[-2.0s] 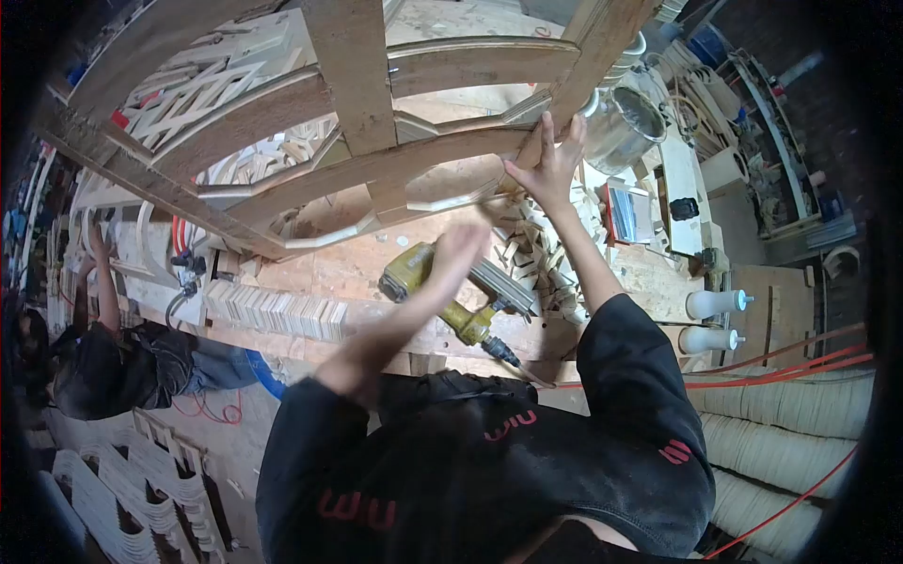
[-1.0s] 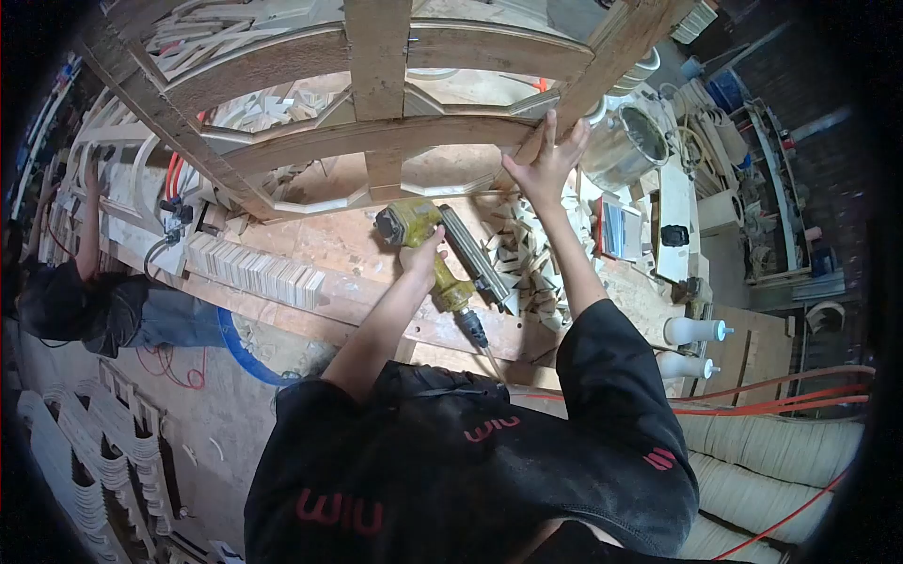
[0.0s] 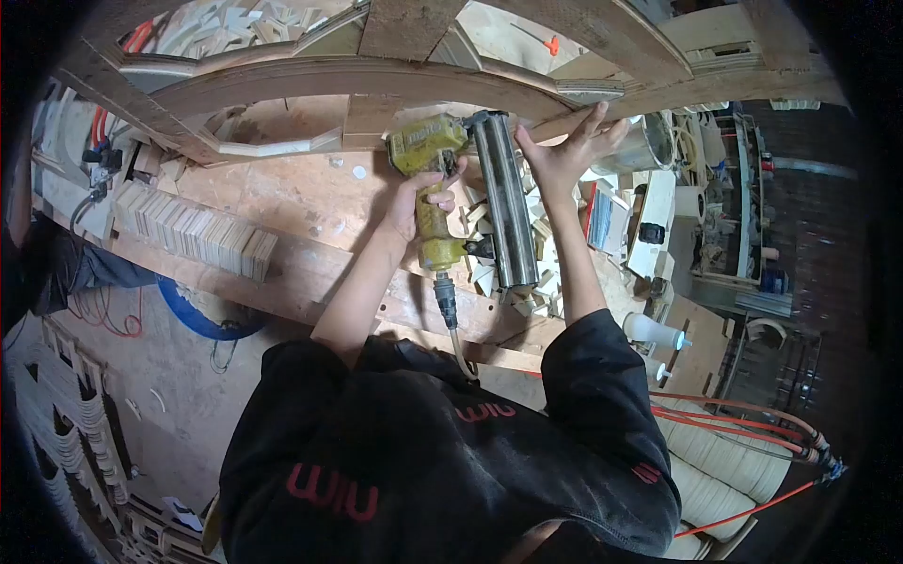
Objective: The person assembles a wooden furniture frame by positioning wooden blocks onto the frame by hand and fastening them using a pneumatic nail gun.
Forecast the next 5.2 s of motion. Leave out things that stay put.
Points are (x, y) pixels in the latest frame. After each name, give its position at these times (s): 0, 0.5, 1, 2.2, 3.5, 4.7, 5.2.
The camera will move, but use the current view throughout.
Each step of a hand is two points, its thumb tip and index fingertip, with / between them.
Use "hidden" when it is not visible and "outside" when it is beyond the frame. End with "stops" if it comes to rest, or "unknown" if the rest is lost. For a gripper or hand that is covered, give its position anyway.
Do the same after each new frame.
yellow-green pneumatic nail gun: (459, 190) (458, 185) (461, 189) (469, 195) (401, 322) (477, 337) (475, 332)
left hand: (436, 177)/(452, 156) (436, 171)/(458, 153) (438, 174)/(457, 158) (455, 183)/(473, 168) (433, 322)/(396, 277) (231, 248)/(219, 239) unknown

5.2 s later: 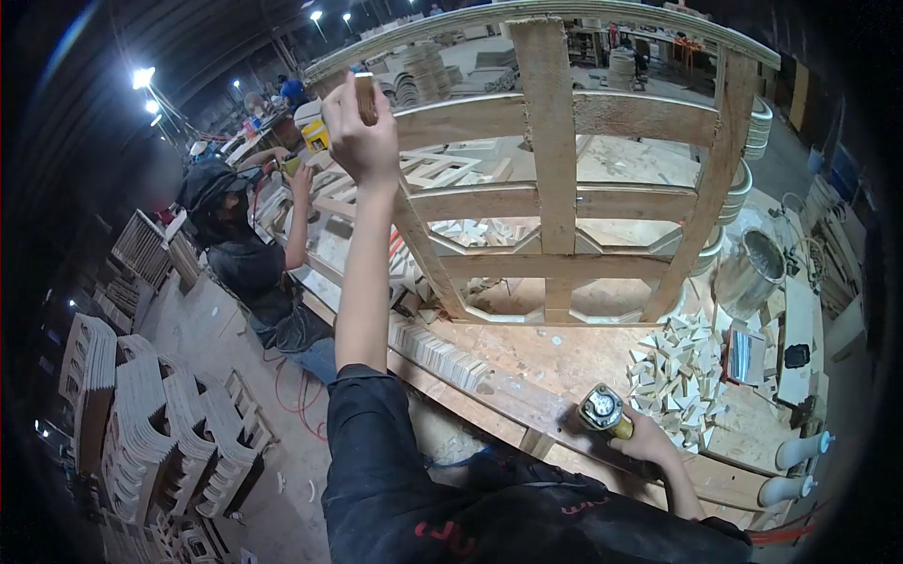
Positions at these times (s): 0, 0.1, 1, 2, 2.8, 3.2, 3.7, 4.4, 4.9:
yellow-green pneumatic nail gun: (610, 416) (608, 416) (605, 420) (610, 374) (438, 137) (426, 137) (434, 147) (426, 155) (466, 166)
small plywood corner block: (365, 97) (367, 93) (363, 74) (361, 74) (369, 70) (368, 72) stops
left hand: (378, 87)/(356, 80) (379, 86)/(356, 77) (371, 62)/(331, 24) (357, 70)/(365, 54) (360, 66)/(364, 61) (359, 67)/(364, 57) (358, 67)/(364, 58) (356, 66)/(367, 57) (362, 78)/(364, 54)
right hand: (612, 447)/(617, 405) (611, 445)/(617, 407) (608, 449)/(614, 405) (609, 379)/(616, 382) (458, 120)/(427, 126) (449, 118)/(421, 127) (451, 127)/(427, 134) (437, 126)/(410, 141) (467, 165)/(472, 182)

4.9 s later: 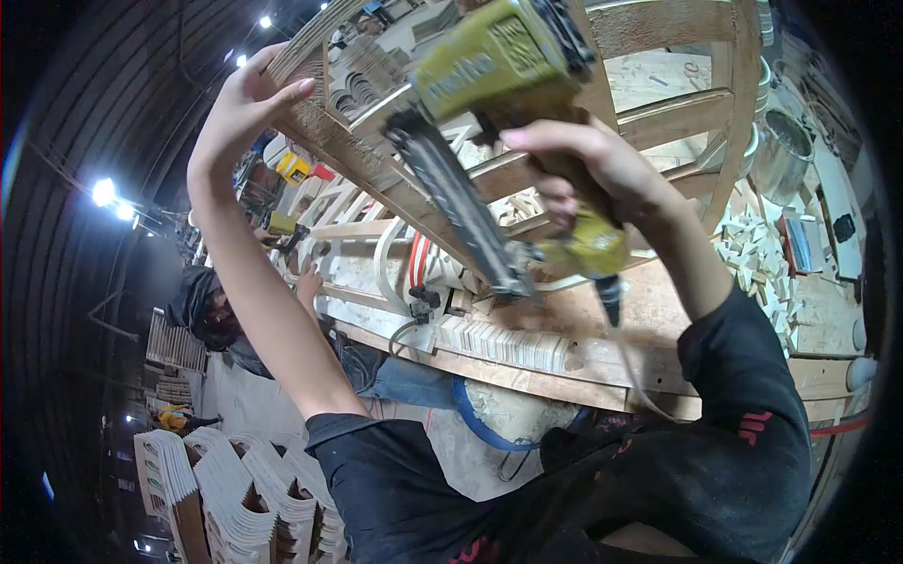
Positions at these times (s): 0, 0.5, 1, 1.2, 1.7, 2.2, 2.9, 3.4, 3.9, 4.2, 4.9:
yellow-green pneumatic nail gun: (508, 141) (705, 314) (718, 349) (717, 349) (717, 343) (711, 340) (716, 337) (718, 334) (716, 337) (717, 335) (760, 114)
small plywood corner block: hidden hidden (556, 350) (559, 355) (577, 232) outside outside outside outside outside outside
left hand: (312, 82)/(301, 55) (509, 270)/(503, 258) (567, 367)/(560, 354) (574, 371)/(567, 360) (585, 252)/(571, 231) outside outside outside outside outside outside
right hand: (513, 139)/(521, 160) (701, 338)/(704, 323) (711, 361)/(720, 357) (710, 361)/(722, 361) (715, 369)/(722, 362) (716, 369)/(718, 358) (720, 364)/(723, 354) (720, 363)/(726, 353) (720, 364)/(723, 354) (722, 362)/(723, 352) (783, 107)/(794, 157)

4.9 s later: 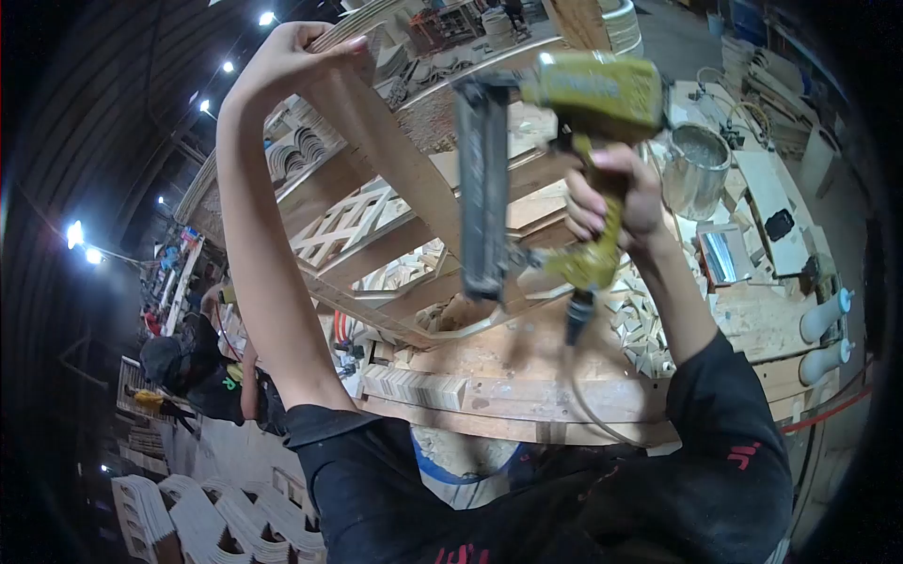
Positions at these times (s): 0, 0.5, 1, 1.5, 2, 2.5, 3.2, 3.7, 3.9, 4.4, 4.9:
yellow-green pneumatic nail gun: (562, 162) (493, 114) (485, 120) (502, 136) (484, 150) (527, 177) (601, 395) (602, 395) (598, 394) (593, 398) (591, 403)
small plywood corner block: hidden hidden hidden hidden hidden hidden (455, 396) (459, 396) (463, 400) (523, 51) outside
left hand: (367, 49)/(346, 55) (369, 46)/(350, 54) (363, 46)/(349, 54) (367, 44)/(352, 57) (360, 46)/(343, 56) (363, 42)/(337, 17) (460, 398)/(447, 390) (463, 405)/(452, 396) (469, 403)/(455, 396) (548, 61)/(526, 40) outside
right hand: (598, 143)/(611, 194) (535, 100)/(480, 93) (528, 99)/(477, 97) (533, 108)/(494, 123) (516, 116)/(474, 131) (542, 163)/(551, 188) (606, 415)/(613, 410) (605, 417)/(613, 407) (604, 419)/(611, 411) (605, 423)/(615, 412) (603, 429)/(601, 407)

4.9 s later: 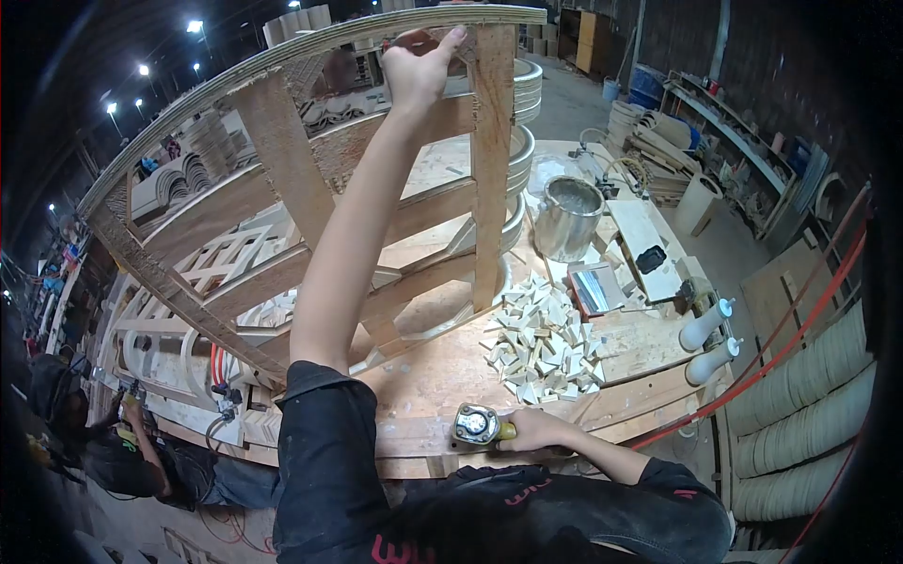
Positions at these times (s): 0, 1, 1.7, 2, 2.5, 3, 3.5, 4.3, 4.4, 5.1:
yellow-green pneumatic nail gun: (483, 429) (539, 244) (467, 150) (457, 153) (460, 163) (450, 167) (491, 208) (491, 192) (492, 186) (488, 167)
small plywood corner block: (435, 41) (437, 36) (452, 31) (453, 37) (453, 46) (454, 56) (466, 76) (454, 40) stops
left hand: (464, 33)/(439, 33) (459, 27)/(450, 32) (465, 25)/(445, 29) (461, 21)/(450, 35) (469, 26)/(462, 38) (451, 55)/(452, 46) (458, 87)/(459, 61) (460, 54)/(446, 39) (466, 45)/(457, 39) (467, 37)/(457, 47)
right hand: (500, 450)/(493, 431) (527, 277)/(554, 220) (463, 178)/(485, 130) (458, 176)/(481, 139) (446, 182)/(476, 142) (453, 183)/(464, 145) (495, 216)/(513, 179) (494, 208)/(513, 173) (495, 204)/(514, 169) (487, 185)/(511, 146)

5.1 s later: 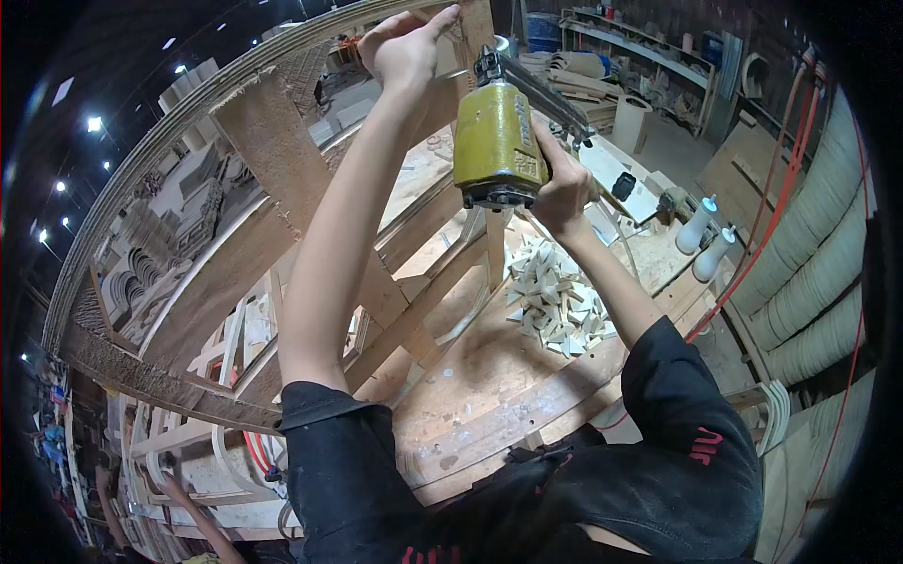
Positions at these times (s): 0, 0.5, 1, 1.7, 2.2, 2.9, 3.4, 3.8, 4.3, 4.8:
yellow-green pneumatic nail gun: (511, 138) (496, 139) (481, 134) (486, 149) (506, 159) (499, 152) (495, 156) (565, 166) (686, 310) (689, 289)
small plywood corner block: (440, 20) (435, 18) (435, 18) (436, 19) (433, 19) (441, 25) (424, 25) (416, 40) (490, 358) (518, 369)
left hand: (450, 15)/(438, 28) (456, 15)/(443, 26) (456, 11)/(444, 25) (450, 13)/(428, 20) (448, 10)/(424, 19) (447, 26)/(402, 16) (438, 20)/(420, 16) (440, 25)/(420, 25) (494, 356)/(487, 351) (522, 366)/(515, 367)
right hand: (511, 157)/(531, 112) (490, 165)/(514, 110) (509, 155)/(502, 107) (492, 178)/(513, 121) (497, 180)/(525, 132) (485, 172)/(520, 116) (483, 182)/(513, 125) (553, 200)/(563, 171) (684, 311)/(684, 311) (685, 283)/(690, 286)

